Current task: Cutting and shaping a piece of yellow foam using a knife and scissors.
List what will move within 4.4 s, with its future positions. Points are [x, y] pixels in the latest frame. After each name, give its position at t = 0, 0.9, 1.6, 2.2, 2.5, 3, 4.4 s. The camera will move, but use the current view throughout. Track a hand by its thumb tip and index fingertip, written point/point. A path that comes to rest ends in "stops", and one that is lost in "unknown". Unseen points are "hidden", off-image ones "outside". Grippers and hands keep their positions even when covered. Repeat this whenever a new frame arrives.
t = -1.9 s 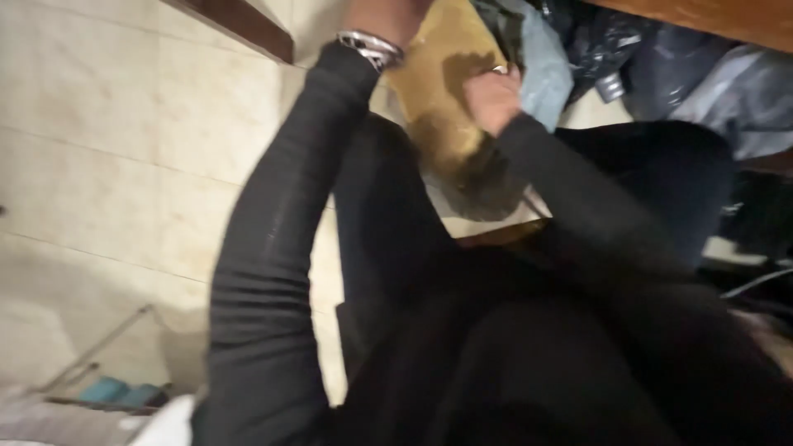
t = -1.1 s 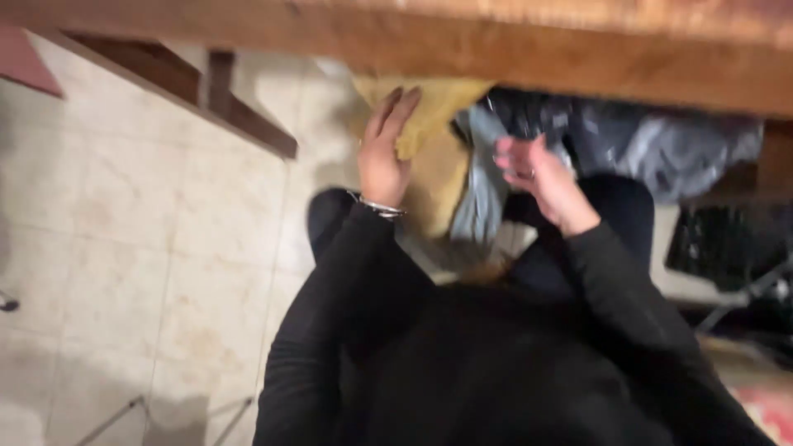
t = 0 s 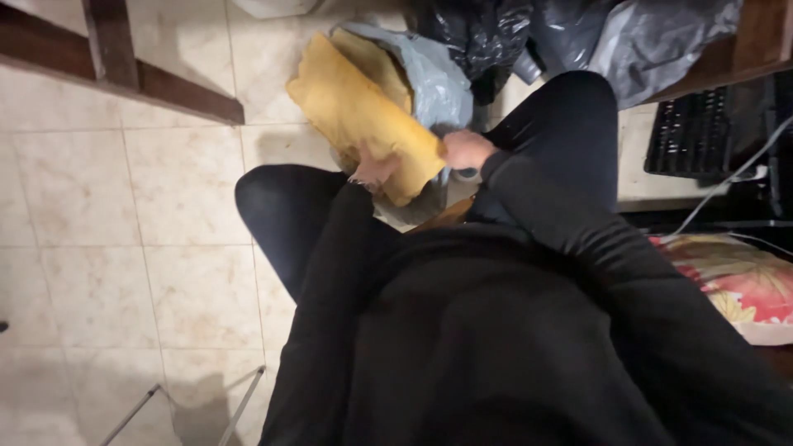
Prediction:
yellow foam sheet: [363, 114] [376, 144] [326, 150] [401, 193] stops
left hand: [401, 153]/[362, 134] [373, 171]/[335, 158] [337, 176]/[317, 167] outside [723, 32]/outside outside outside
right hand: [439, 154]/[449, 151] [416, 169]/[418, 149] [518, 144]/[531, 112] outside outside [640, 169]/[637, 161] [507, 215]/[536, 153]

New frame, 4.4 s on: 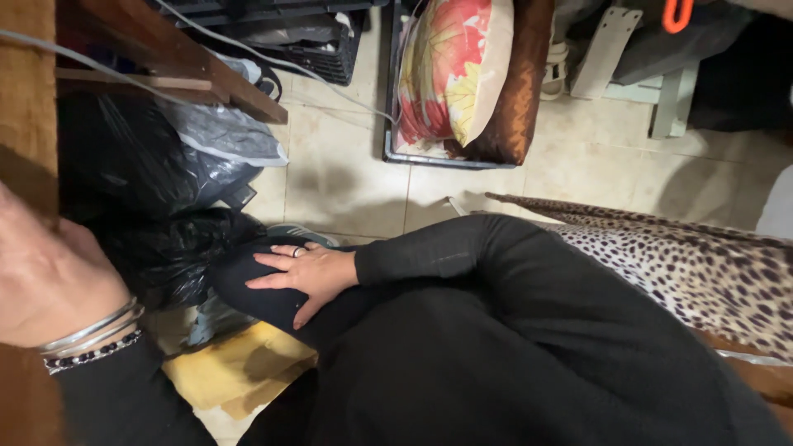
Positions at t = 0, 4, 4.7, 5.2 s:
yellow foam sheet: [238, 368] [238, 368] [196, 292] [213, 333]
left hand: [49, 241]/outside outside [247, 296]/[236, 310] [235, 336]/[241, 345]

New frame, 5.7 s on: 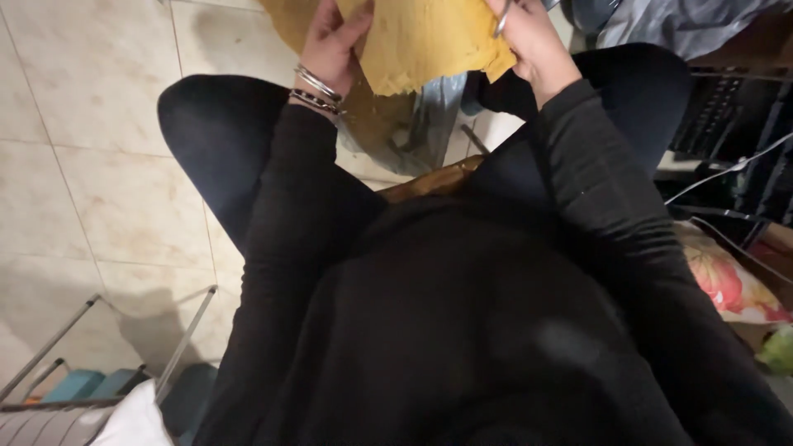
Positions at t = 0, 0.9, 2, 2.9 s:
yellow foam sheet: [424, 35] [338, 29] [419, 10] outside
metal scissors: [502, 17] [498, 1] outside outside
light blue-gray plastic bag: [434, 111] [452, 51] [496, 28] [440, 107]
left hand: [367, 19]/outside [307, 57]/[300, 31] [399, 67]/[396, 42] [386, 10]/outside
right hand: outside/[480, 5] [490, 8]/[503, 3] outside [534, 13]/[532, 12]

